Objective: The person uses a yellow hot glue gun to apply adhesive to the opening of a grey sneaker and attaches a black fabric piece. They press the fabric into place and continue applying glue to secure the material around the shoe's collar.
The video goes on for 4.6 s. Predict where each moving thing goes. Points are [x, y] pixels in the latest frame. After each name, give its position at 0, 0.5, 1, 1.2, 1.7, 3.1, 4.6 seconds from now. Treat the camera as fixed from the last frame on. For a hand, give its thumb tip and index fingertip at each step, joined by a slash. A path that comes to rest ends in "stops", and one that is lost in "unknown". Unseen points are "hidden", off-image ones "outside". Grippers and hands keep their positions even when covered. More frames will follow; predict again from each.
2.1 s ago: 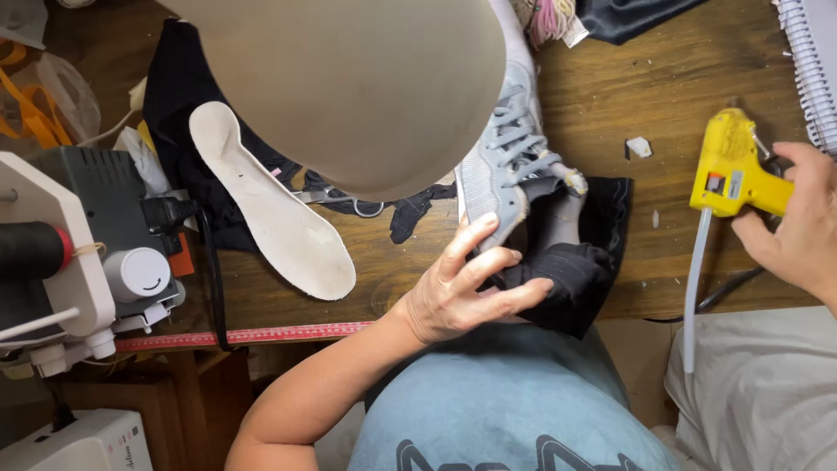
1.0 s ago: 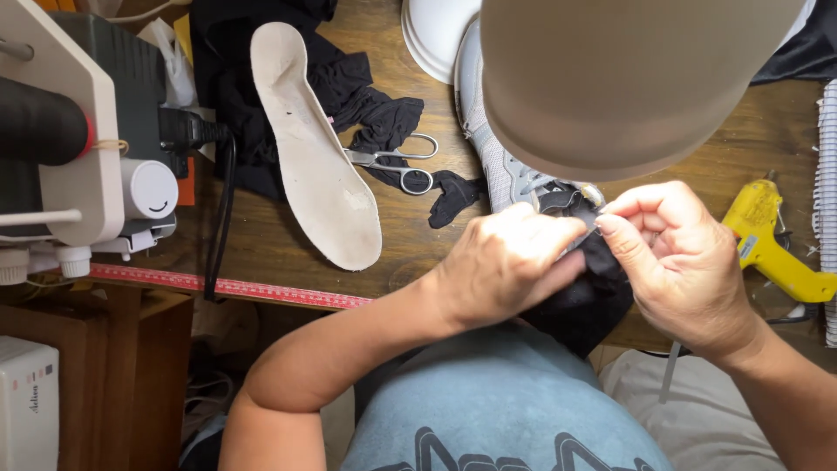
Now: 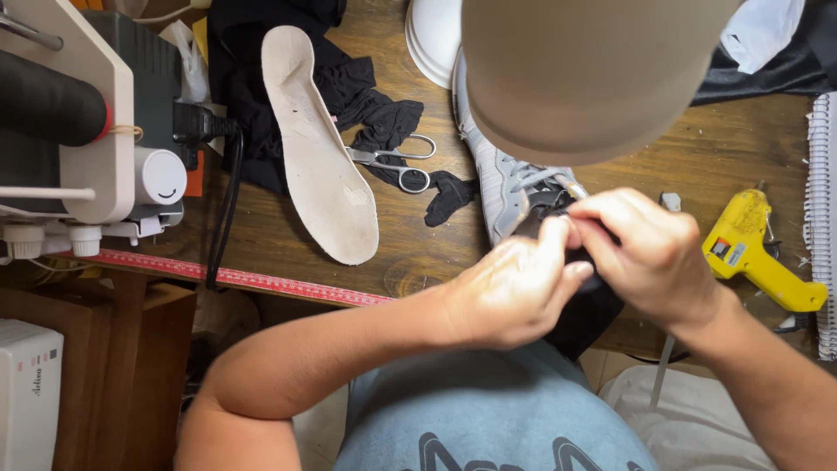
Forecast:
grey sneaker: [513, 183] [520, 165] [506, 158] [505, 150] [501, 147] [508, 138] [530, 140]
black fabric piece: [575, 262] [573, 265] [575, 263] [568, 248] [575, 264] [553, 266] [575, 261]
left hand: [583, 272]/[577, 232] [547, 223]/[546, 217] [549, 277]/[541, 270] [575, 334]/[538, 282] [593, 316]/[567, 277] [588, 181]/[586, 183] [606, 170]/[612, 187]
right hand: [574, 220]/[576, 211] [566, 226]/[574, 215] [581, 222]/[548, 227] [592, 217]/[551, 226] [562, 214]/[553, 231] [633, 307]/[582, 267] [609, 225]/[609, 230]

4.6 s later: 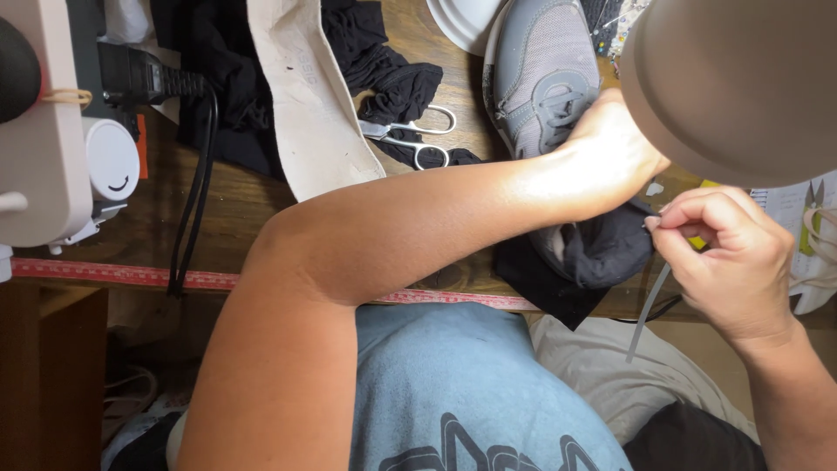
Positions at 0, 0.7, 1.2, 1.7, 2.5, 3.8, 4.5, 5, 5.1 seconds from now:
grey sneaker: [552, 118] [549, 121] [535, 126] [536, 126] [534, 121] [547, 135] [547, 140] [545, 144] [541, 149]
black fabric piece: [609, 246] [588, 256] [577, 260] [576, 251] [606, 261] [626, 245] [617, 244] [640, 244] [650, 238]
left hand: [631, 153]/[634, 171] [630, 159]/[636, 181] [644, 165]/[651, 191] [630, 169]/[627, 193] [602, 167]/[623, 151] [598, 175]/[579, 170] [585, 204]/[605, 188] [615, 210]/[602, 213] [624, 235]/[619, 229]
right hand: [662, 217]/[669, 223] [609, 248]/[603, 226] [601, 238]/[620, 238] [597, 236]/[629, 259] [610, 190]/[627, 167] [604, 185]/[613, 174] [631, 209]/[650, 213] [663, 184]/[682, 172] [666, 180]/[684, 172]

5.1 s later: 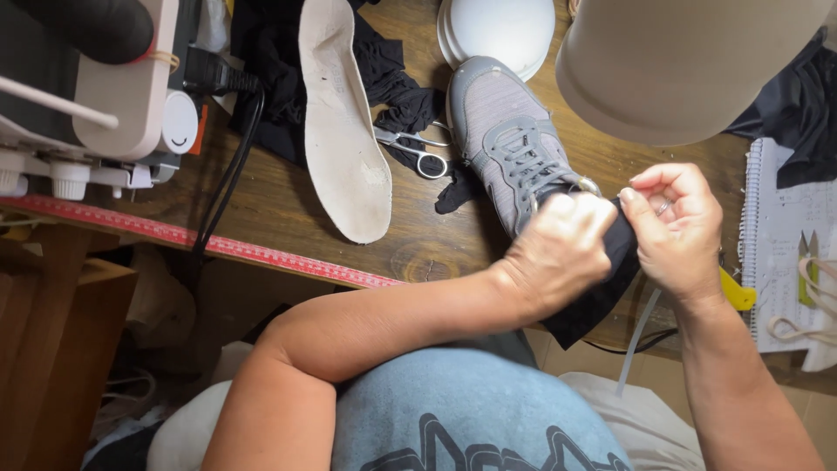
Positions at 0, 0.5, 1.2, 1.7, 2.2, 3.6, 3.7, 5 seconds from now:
grey sneaker: [521, 160] [504, 168] [530, 163] [531, 161] [529, 157] [524, 146] [527, 147] [533, 165]
black fabric piece: [615, 242] [607, 227] [600, 220] [603, 223] [599, 252] [591, 246] [591, 247] [604, 219]
left hand: [592, 238]/[588, 234] [611, 235]/[579, 198] [642, 271]/[576, 202] [641, 272]/[586, 206] [591, 197]/[587, 194] [576, 191]/[579, 190] [571, 197]/[582, 190] [638, 253]/[594, 207]
right hand: [627, 190]/[641, 182] [635, 183]/[639, 190] [615, 183]/[618, 182] [617, 193]/[606, 198] [620, 213]/[618, 206] [609, 220]/[617, 218] [613, 225]/[615, 224] [627, 183]/[646, 176]

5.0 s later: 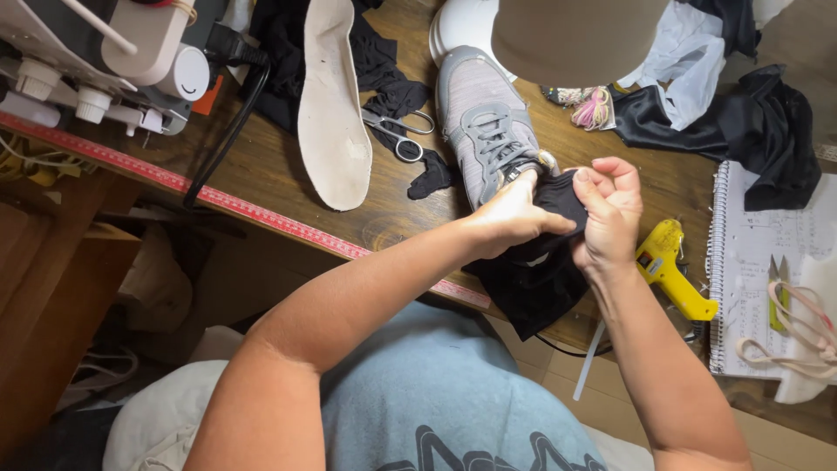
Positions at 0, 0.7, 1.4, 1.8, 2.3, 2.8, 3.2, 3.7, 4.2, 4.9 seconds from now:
yellow hot glue gun: [664, 264] [664, 264] [664, 264] [664, 264] [665, 261] [676, 274] [552, 211] [518, 194] [539, 211] [606, 257]
grey sneaker: [494, 144] [502, 137] [501, 146] [509, 147] [494, 155] [492, 152] [469, 132] [476, 127] [480, 135] [465, 131]
black fabric piece: [560, 203] [543, 209] [554, 239] [548, 224] [520, 256] [485, 238] [486, 229] [488, 239] [493, 249] [466, 239]
left hand: [581, 226]/[552, 192] [559, 249]/[537, 190] [537, 264]/[528, 209] [524, 275]/[534, 228] [509, 265]/[520, 216] [488, 200]/[484, 195] [485, 207]/[488, 205] [492, 200]/[494, 204] [495, 205]/[496, 213] [494, 168]/[494, 173]
right hand: [583, 172]/[601, 168] [564, 181]/[561, 183] [587, 243]/[574, 232] [686, 311]/[679, 298] [656, 297]/[689, 260] [651, 306]/[648, 300] [544, 240]/[560, 249] [506, 217]/[516, 190] [521, 231]/[540, 232] [582, 281]/[611, 289]

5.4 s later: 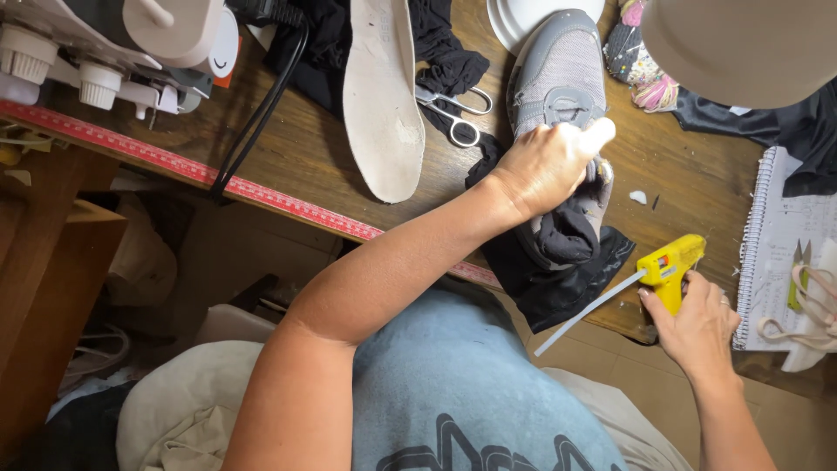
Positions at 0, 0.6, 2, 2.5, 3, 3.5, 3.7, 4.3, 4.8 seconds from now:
grey sneaker: [560, 124] [560, 125] [561, 125] [568, 121] [579, 121] [599, 130] [574, 134] [612, 143] [614, 134]
black fabric piece: [565, 238] [567, 236] [590, 236] [590, 233] [588, 234] [602, 219] [579, 239] [564, 238] [565, 224]
left hand: [576, 158]/[595, 144] [581, 174]/[589, 178] [598, 178]/[590, 178] [614, 197]/[594, 174] [624, 197]/[600, 175] [639, 241]/[599, 236] [647, 208]/[585, 210] [609, 217]/[591, 213] [618, 194]/[596, 191]
right hand: [647, 294]/[684, 275] [623, 245]/[638, 228] [634, 216]/[626, 211] [641, 214]/[633, 222] [617, 217]/[615, 222] [601, 206]/[590, 214] [593, 207]/[590, 213] [592, 213]/[589, 219] [595, 258]/[603, 258]

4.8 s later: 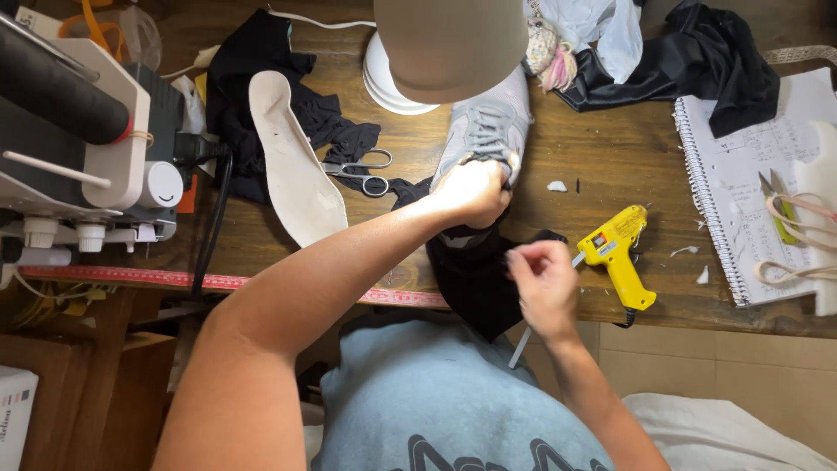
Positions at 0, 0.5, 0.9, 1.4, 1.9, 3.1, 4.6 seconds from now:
grey sneaker: [484, 144] [480, 144] [469, 144] [466, 152] [459, 146] [436, 207] [435, 214]
black fabric piece: [477, 232] [498, 210] [485, 213] [476, 212] [459, 207] [528, 179] [539, 184]
left hand: [508, 191]/[496, 195] [491, 272]/[480, 196] [456, 236]/[469, 225] [435, 232]/[443, 226] [439, 192]/[463, 186] [498, 255]/[496, 215] [509, 199]/[502, 201]
right hand: [513, 253]/[521, 251] [531, 236]/[541, 223] [530, 203]/[508, 195] [517, 221]/[511, 209] [440, 236]/[469, 194] [553, 208]/[527, 185] [605, 288]/[633, 247]

